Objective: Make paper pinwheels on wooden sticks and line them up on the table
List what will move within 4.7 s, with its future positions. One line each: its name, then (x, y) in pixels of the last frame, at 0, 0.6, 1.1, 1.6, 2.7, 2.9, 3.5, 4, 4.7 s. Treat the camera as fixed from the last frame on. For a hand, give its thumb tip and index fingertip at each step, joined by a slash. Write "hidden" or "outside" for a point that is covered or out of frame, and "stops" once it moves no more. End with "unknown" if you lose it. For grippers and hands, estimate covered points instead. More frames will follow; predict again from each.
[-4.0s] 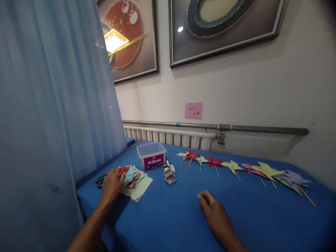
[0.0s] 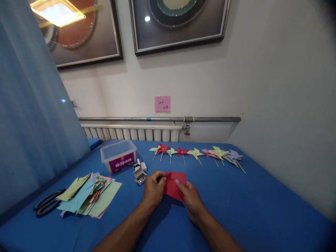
left hand: (165, 178)/(168, 177) (163, 180)/(167, 179) (167, 179)/(170, 181) (172, 184)/(174, 182) (170, 178)/(167, 185) (170, 178)/(167, 185) (172, 179)/(165, 183) (172, 180)/(166, 185) (172, 184)/(168, 186)

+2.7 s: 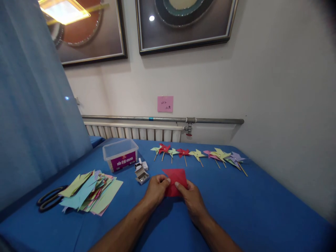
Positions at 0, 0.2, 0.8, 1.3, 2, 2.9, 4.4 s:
red pinwheel paper: (175, 182) (175, 182) (174, 182) (174, 183) (175, 186) (173, 189) (176, 192)
left hand: (172, 178)/(168, 185) (172, 178)/(168, 185) (173, 179)/(166, 182) (173, 180)/(167, 185) (174, 184)/(169, 186) (173, 185)/(169, 186) (177, 186)/(169, 189)

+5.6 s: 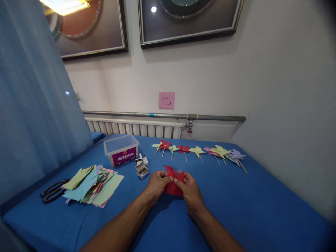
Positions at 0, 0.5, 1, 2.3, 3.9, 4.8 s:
red pinwheel paper: (174, 181) (174, 180) (168, 178) (174, 182) stops
left hand: (175, 178)/(168, 179) (173, 176)/(168, 179) (168, 173)/(162, 175) (175, 178)/(168, 180) (175, 180)/(169, 181) (175, 180)/(172, 181)
right hand: (173, 177)/(177, 172) (173, 177)/(176, 174) (176, 181)/(170, 176) (173, 176)/(178, 168) (173, 181)/(176, 170) (172, 181)/(174, 170)

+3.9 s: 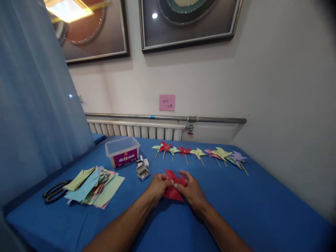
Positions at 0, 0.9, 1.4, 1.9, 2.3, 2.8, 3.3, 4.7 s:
right hand: (173, 183)/(176, 172) (172, 182)/(174, 171) (174, 179)/(176, 182) (174, 178)/(175, 184) (175, 178)/(175, 184) (176, 179)/(175, 183) (175, 179)/(175, 183) (174, 178)/(174, 180)

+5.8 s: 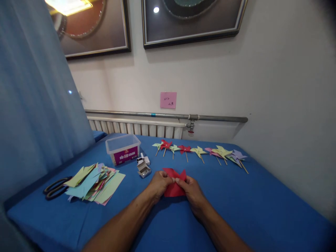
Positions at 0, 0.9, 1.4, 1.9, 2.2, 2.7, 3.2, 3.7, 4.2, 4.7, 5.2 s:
red pinwheel paper: (174, 182) (167, 173) (170, 173) (171, 173) (172, 173) (173, 174) (175, 178) (176, 178) (176, 178) (177, 177) (181, 174)
left hand: (177, 180)/(171, 181) (170, 172)/(165, 173) (171, 173)/(167, 176) (174, 173)/(170, 175) (173, 174)/(171, 176) (174, 173)/(170, 178) (178, 178)/(172, 182) (177, 179)/(173, 181) (177, 178)/(174, 182) (168, 166)/(166, 172) (142, 163)/(144, 165)
right hand: (174, 177)/(173, 179) (171, 181)/(168, 181) (175, 178)/(175, 183) (174, 179)/(175, 185) (175, 178)/(175, 184) (175, 173)/(177, 175) (175, 176)/(174, 179) (176, 175)/(174, 175) (175, 175)/(174, 176) (176, 174)/(176, 175) (180, 172)/(180, 174)

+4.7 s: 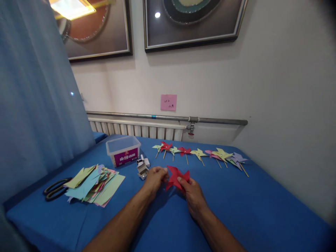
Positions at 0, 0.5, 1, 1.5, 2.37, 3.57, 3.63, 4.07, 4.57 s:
left hand: (168, 168)/(166, 175) (142, 165)/(144, 167) (146, 173)/(145, 175) (138, 176)/(140, 175) (139, 170)/(138, 172) (141, 176)/(144, 178) (142, 176)/(144, 178) (141, 178)/(142, 179) (143, 172)/(142, 177)

